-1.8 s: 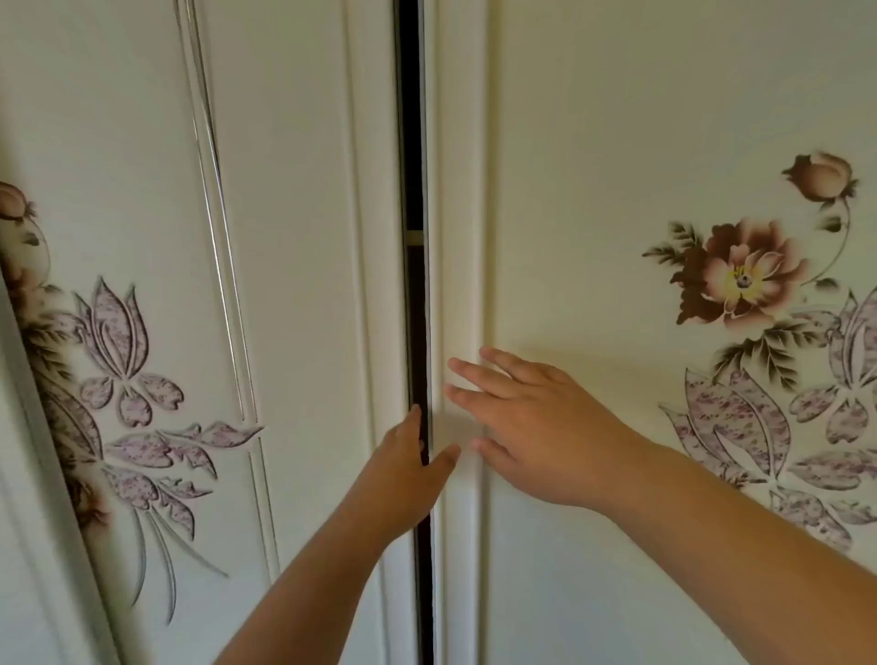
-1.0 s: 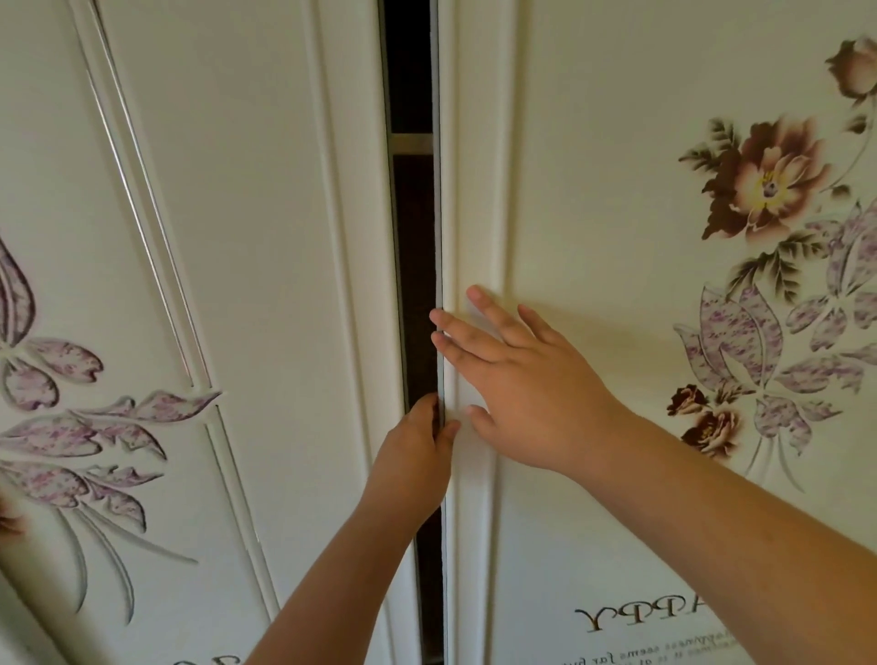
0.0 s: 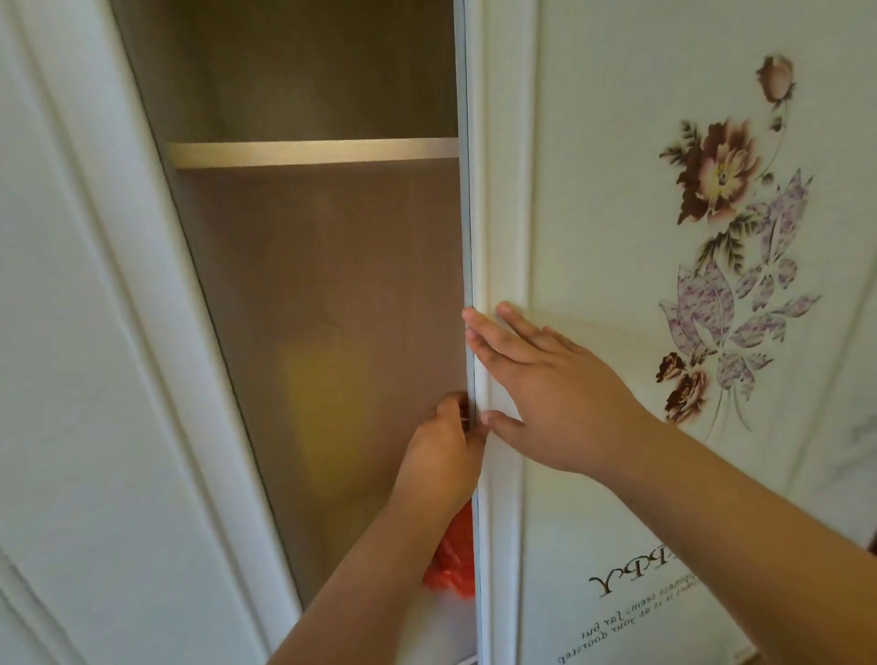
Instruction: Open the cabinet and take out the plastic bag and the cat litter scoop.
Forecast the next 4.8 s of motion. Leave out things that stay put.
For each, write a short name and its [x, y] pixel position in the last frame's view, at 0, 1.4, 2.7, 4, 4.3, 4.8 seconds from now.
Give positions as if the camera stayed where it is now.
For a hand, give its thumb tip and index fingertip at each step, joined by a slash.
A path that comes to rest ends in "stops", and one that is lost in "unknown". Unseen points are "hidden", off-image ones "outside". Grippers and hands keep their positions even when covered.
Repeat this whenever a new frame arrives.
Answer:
white sliding cabinet door with floral print: [706, 315] [833, 287] [861, 281] [695, 534] stops
left hand: [480, 416]/[469, 400] [689, 350]/[675, 344] [726, 340]/[707, 337] [433, 531]/[427, 516] [426, 551]/[417, 538] [453, 559]/[443, 550]
right hand: [478, 408]/[469, 320] [709, 332]/[702, 272] [739, 325]/[738, 263] [505, 484]/[500, 465] [476, 518]/[472, 505] [504, 561]/[509, 535]

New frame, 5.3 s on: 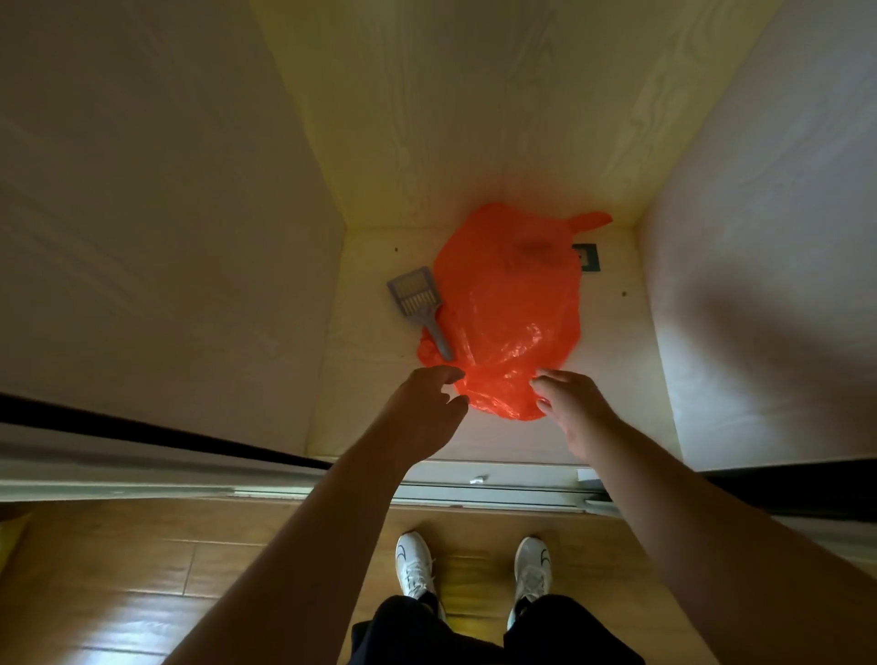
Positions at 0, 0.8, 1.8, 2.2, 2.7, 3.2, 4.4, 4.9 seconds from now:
red plastic bag: [507, 304] [525, 243] [563, 260] [559, 429] [518, 462] [455, 503] [357, 446] [362, 440]
left hand: [465, 392]/[464, 368] [494, 296]/[502, 257] [522, 281]/[496, 169] [554, 354]/[576, 242] [511, 374]/[507, 285] [440, 365]/[449, 327] [329, 334]/[329, 331] [332, 335]/[332, 332]
right hand: [533, 385]/[530, 377] [532, 339]/[519, 341] [618, 257]/[606, 225] [531, 322]/[509, 287] [494, 323]/[507, 312] [439, 360]/[424, 353] [431, 384]/[438, 356] [446, 383]/[455, 358]

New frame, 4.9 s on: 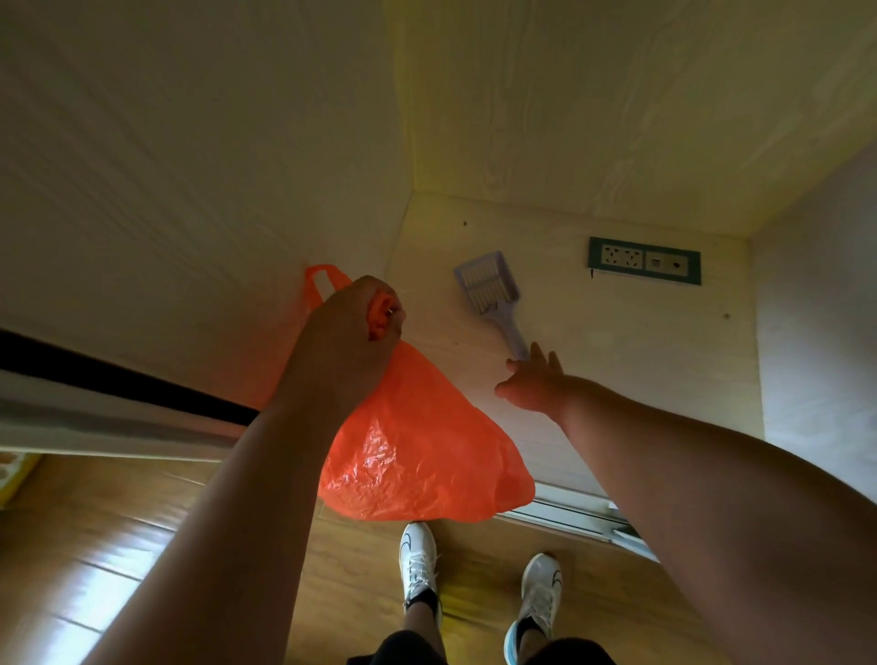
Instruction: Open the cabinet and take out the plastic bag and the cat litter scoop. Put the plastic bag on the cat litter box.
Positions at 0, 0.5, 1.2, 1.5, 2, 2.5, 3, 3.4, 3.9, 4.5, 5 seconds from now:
red plastic bag: [418, 446] [422, 445] [440, 456] [450, 462] [498, 507] [606, 510] [602, 445] [809, 648] hidden hidden hidden
gray slotted cat litter scoop: [493, 299] [500, 312] [506, 351] [578, 265] hidden hidden hidden hidden hidden hidden hidden
left hand: [398, 309]/[398, 306] [412, 306]/[410, 301] [422, 300]/[424, 292] [429, 279]/[432, 273] [457, 200]/[458, 176] [623, 185]/[629, 165] [726, 178]/[739, 161] outside unknown
right hand: [504, 384]/[516, 357] [502, 396]/[517, 375] [527, 364]/[540, 346] [564, 280]/[575, 301] [866, 232]/[849, 264] outside outside unknown

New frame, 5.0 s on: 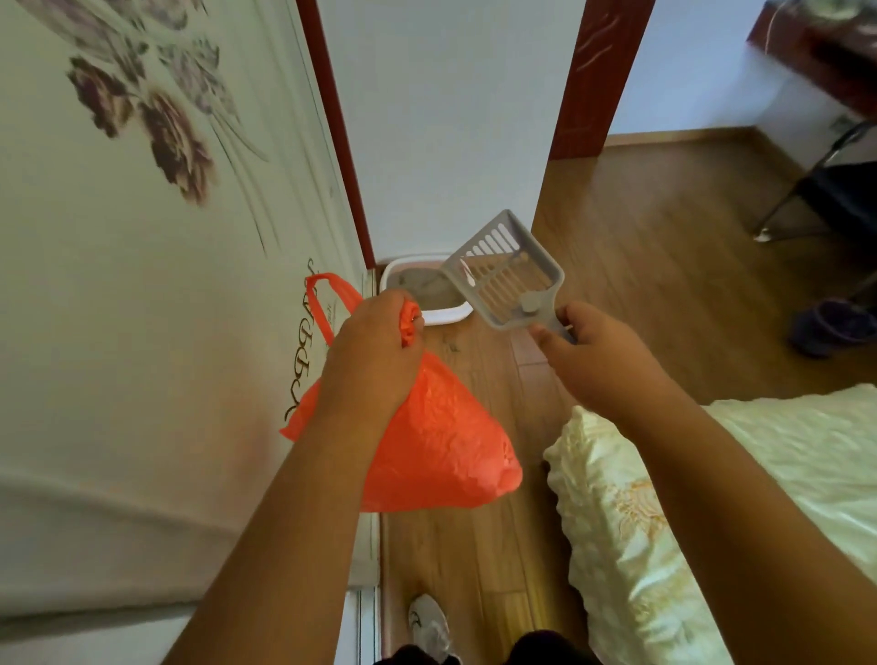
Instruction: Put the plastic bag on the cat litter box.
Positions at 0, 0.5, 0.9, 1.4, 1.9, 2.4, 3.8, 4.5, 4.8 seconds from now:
red plastic bag: [428, 441] [417, 372] [469, 288] [487, 244] [450, 182] [428, 166] [428, 183] [432, 210] [438, 230]
gray slotted cat litter scoop: [513, 280] [484, 225] [513, 159] [538, 143] [505, 105] [476, 96] [450, 138] [453, 170] [458, 192]
left hand: [418, 312]/[412, 311] [399, 265]/[392, 260] [441, 192]/[430, 183] [466, 156]/[459, 155] [443, 110]/[437, 110] [425, 104]/[420, 103] [421, 149]/[418, 148] [426, 181]/[426, 181] [431, 203]/[431, 203]
right hand: [534, 321]/[540, 329] [504, 254]/[507, 261] [536, 183]/[533, 192] [557, 164]/[552, 171] [518, 123]/[522, 133] [487, 111]/[490, 122] [459, 149]/[459, 156] [459, 180]/[461, 187] [464, 200]/[464, 206]

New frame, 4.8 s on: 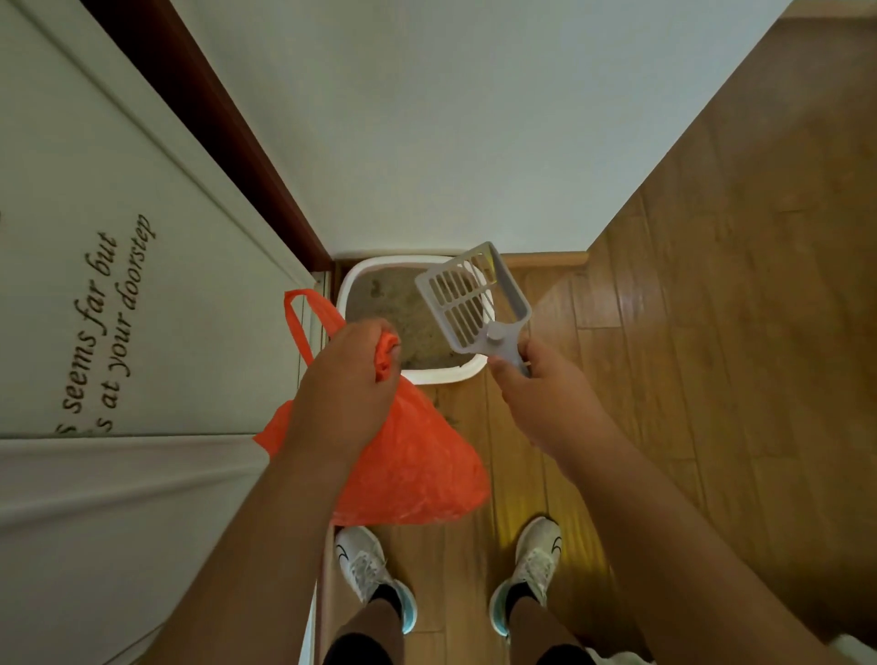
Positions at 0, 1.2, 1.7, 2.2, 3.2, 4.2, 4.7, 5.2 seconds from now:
red plastic bag: [408, 459] [434, 404] [432, 397] [453, 410] [437, 395] [435, 411] [431, 405] [469, 408]
gray slotted cat litter scoop: [480, 310] [467, 324] [452, 320] [452, 320] [476, 305] [470, 318] [456, 300] [464, 317]
left hand: [397, 345]/[396, 342] [438, 348]/[438, 346] [430, 345]/[430, 340] [460, 371]/[452, 336] [451, 361]/[448, 347] [454, 388]/[457, 373] [441, 372]/[445, 368] [463, 400]/[468, 365]
right hand: [494, 351]/[494, 358] [474, 345]/[474, 348] [459, 340]/[461, 350] [439, 357]/[444, 348] [464, 359]/[465, 339] [470, 353]/[474, 346] [471, 350]/[464, 331] [475, 361]/[473, 348]

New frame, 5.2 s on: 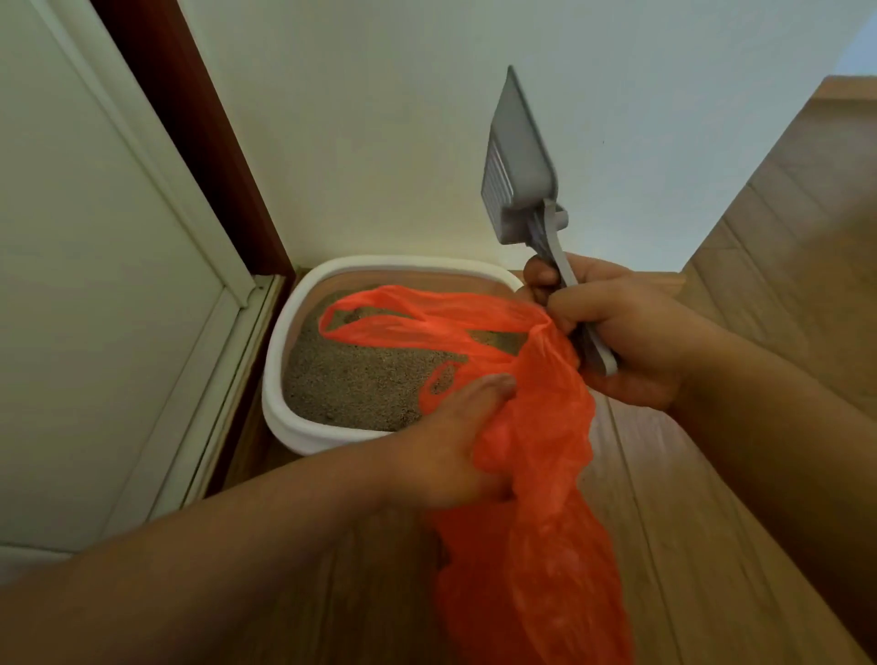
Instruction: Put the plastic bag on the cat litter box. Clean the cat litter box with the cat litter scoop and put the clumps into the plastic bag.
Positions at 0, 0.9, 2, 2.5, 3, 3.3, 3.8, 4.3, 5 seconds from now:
red plastic bag: [532, 494] [497, 460] [475, 534] [448, 541] [433, 541] [427, 546] [430, 572] [430, 571] [431, 543]
gray slotted cat litter scoop: [528, 192] [487, 183] [459, 332] [479, 362] [497, 390] [523, 391] [535, 400] [502, 379] [424, 325]
left hand: [510, 481]/[518, 395] [471, 404]/[482, 373] [451, 447]/[471, 440] [465, 463]/[456, 455] [407, 523]/[423, 386] [355, 539]/[366, 395] [345, 554]/[333, 448] [354, 488]/[359, 415] [298, 388]/[307, 371]
right hand: [555, 339]/[552, 294] [492, 312]/[494, 278] [490, 402]/[495, 384] [503, 467]/[493, 426] [519, 526]/[507, 424] [523, 503]/[525, 421] [522, 476]/[542, 437] [519, 453]/[524, 431] [455, 361]/[463, 353]

